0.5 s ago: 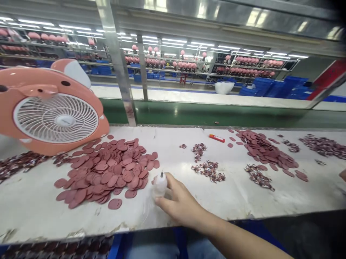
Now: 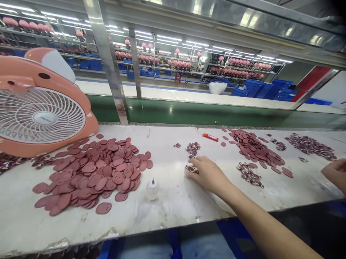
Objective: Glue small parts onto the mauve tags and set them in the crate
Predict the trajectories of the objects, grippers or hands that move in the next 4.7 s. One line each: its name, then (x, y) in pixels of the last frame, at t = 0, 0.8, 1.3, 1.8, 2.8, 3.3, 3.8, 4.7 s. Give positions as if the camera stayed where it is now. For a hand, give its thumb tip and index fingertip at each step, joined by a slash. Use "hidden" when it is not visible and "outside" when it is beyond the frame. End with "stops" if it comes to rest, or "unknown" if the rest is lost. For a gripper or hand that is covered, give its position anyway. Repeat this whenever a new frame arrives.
right hand: (188, 170)/(189, 166) outside outside outside outside unknown

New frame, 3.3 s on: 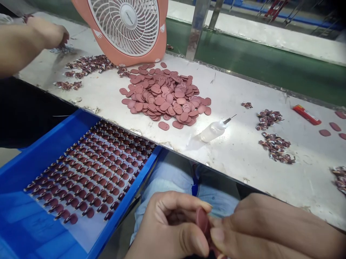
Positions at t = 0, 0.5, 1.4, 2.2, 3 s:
mauve oval tag: (202, 221) (198, 204) (196, 212) (188, 202) (189, 182)
small maroon and white figure part: (217, 253) (208, 220) (207, 239) (194, 206) (191, 192)
left hand: (212, 238)/(208, 211) (201, 203)/(204, 196) (200, 226)/(202, 208) (181, 193)/(192, 200) (172, 186)/(186, 178)

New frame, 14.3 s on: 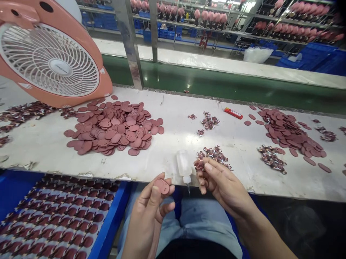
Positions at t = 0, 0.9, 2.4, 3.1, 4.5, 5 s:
mauve oval tag: (162, 187) (157, 221) (146, 235) (137, 238) hidden outside
small maroon and white figure part: (200, 166) (165, 216) (153, 256) (144, 242) hidden outside
left hand: (162, 182)/(161, 176) (154, 210)/(168, 215) (145, 236)/(160, 225) (133, 226)/(155, 222) outside outside
right hand: (205, 163)/(195, 165) (175, 224)/(157, 221) unknown

